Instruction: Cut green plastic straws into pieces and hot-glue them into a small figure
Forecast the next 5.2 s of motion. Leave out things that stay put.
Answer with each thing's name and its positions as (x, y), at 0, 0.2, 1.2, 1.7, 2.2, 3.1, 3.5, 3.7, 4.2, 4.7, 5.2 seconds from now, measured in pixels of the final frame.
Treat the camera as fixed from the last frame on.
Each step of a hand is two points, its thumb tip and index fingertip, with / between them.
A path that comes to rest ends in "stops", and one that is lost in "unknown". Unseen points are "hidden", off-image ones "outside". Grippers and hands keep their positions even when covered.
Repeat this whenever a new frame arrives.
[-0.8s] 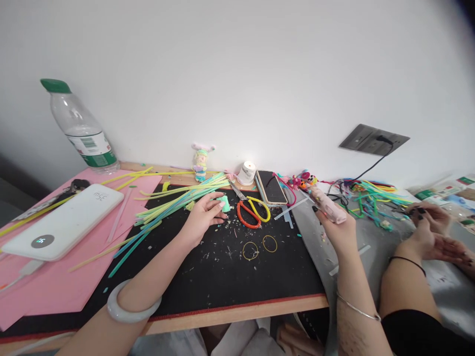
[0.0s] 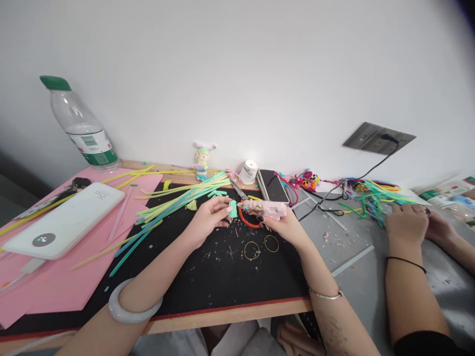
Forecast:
pink hot glue gun: (267, 210) (267, 210) (266, 214) (267, 210) (266, 214) (320, 220) (314, 221) (323, 225) stops
small green straw figure: (232, 209) (232, 209) (231, 208) (232, 209) (231, 208) (221, 198) (197, 187) (197, 186) (200, 187) (209, 191) (213, 195)
left hand: (233, 207)/(232, 203) (234, 207)/(233, 202) (232, 206)/(231, 201) (233, 207)/(233, 203) (233, 207)/(232, 202) (223, 198)/(219, 192) (199, 186)/(194, 182) (198, 186)/(192, 183) (201, 188)/(196, 184) (211, 192)/(207, 187) (214, 194)/(210, 189)
right hand: (262, 218)/(256, 209) (262, 218)/(255, 208) (259, 224)/(252, 212) (261, 218)/(255, 208) (260, 224)/(252, 211) (326, 230)/(323, 218) (311, 211)/(309, 204) (271, 201)/(264, 197) (214, 199)/(213, 201) (237, 208)/(228, 204) (234, 211)/(225, 207)

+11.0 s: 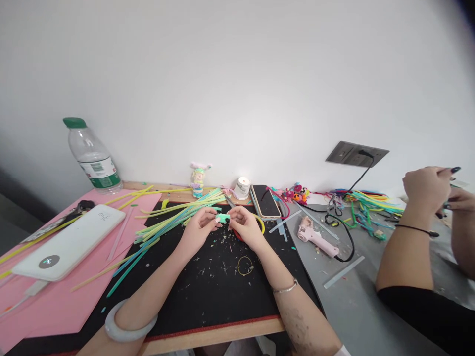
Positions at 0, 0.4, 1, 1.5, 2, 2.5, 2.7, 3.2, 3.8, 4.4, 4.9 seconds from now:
small green straw figure: (222, 218) (224, 217) (231, 212) (227, 217) stops
left hand: (221, 218)/(217, 215) (223, 218)/(219, 215) (230, 214)/(225, 210) (227, 216)/(222, 213) (227, 216)/(224, 212) (227, 215)/(224, 212) (227, 214)/(225, 211) (226, 218)/(223, 214) (226, 216)/(223, 212) (225, 219)/(224, 216) (226, 217)/(224, 211)
right hand: (228, 221)/(229, 214) (230, 218)/(231, 214) (236, 215)/(237, 210) (233, 217)/(234, 214) (234, 216)/(234, 213) (233, 217)/(233, 211) (231, 219)/(231, 212) (230, 219)/(230, 214) (230, 218)/(230, 210) (228, 219)/(229, 218) (229, 219)/(229, 216)

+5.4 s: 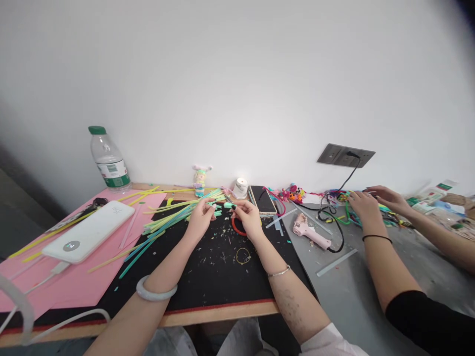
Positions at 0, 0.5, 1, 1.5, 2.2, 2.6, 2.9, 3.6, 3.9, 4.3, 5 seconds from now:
pink hot glue gun: (309, 231) (309, 231) (309, 231) (309, 231) (309, 231) (309, 231) (306, 231) (311, 215) (299, 196) (252, 206) (246, 216)
small green straw figure: (229, 206) (226, 208) (226, 211) (225, 209) (223, 207) (221, 207) (222, 208) (222, 209) (221, 209) (218, 210) (221, 213)
left hand: (216, 204)/(216, 201) (224, 208)/(224, 204) (226, 211)/(223, 211) (227, 211)/(224, 206) (222, 206)/(220, 207) (221, 206)/(219, 205) (222, 208)/(221, 206) (221, 206)/(220, 206) (219, 204)/(220, 203) (219, 206)/(219, 202) (221, 208)/(220, 206)
right hand: (234, 207)/(234, 204) (230, 210)/(230, 207) (228, 211)/(229, 210) (229, 210)/(228, 207) (254, 202)/(267, 193) (261, 203)/(272, 194) (309, 224)/(311, 213) (311, 225)/(312, 218) (292, 204)/(290, 201) (249, 217)/(246, 207) (243, 223)/(238, 212)

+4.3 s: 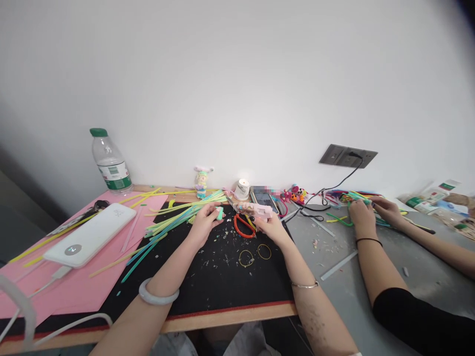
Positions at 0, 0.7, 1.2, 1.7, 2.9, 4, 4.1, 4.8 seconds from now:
pink hot glue gun: (254, 209) (249, 218) (249, 218) stops
right hand: (251, 219)/(248, 209) (246, 226)/(240, 215) (246, 226)/(240, 214) (248, 222)/(242, 211) (245, 229)/(238, 217) (245, 221)/(240, 210) stops

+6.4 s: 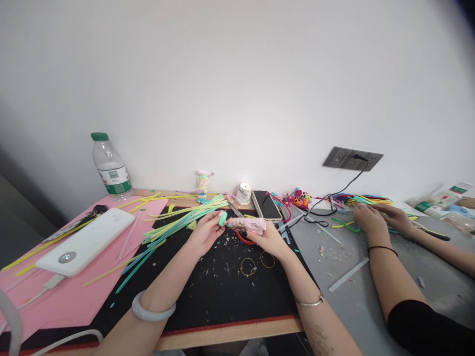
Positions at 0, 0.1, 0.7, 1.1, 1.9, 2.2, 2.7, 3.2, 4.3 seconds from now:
pink hot glue gun: (249, 224) (249, 224) (251, 220) (261, 214) (311, 238) (304, 231) (316, 243) stops
small green straw figure: (223, 218) (222, 218) (224, 221) (222, 219) (219, 215) (209, 211) (207, 211) (214, 213) (218, 216)
left hand: (222, 215)/(222, 212) (222, 215)/(222, 212) (225, 216)/(224, 214) (222, 214)/(222, 212) (218, 212)/(218, 210) (208, 205)/(206, 206) (204, 205)/(202, 206) (214, 208)/(211, 207) (219, 211)/(216, 209)
right hand: (247, 234)/(240, 220) (246, 234)/(240, 221) (249, 228)/(243, 216) (259, 223)/(253, 212) (323, 250)/(315, 237) (298, 232)/(295, 221) (222, 224)/(217, 224) (232, 213)/(226, 211) (227, 214)/(222, 215)

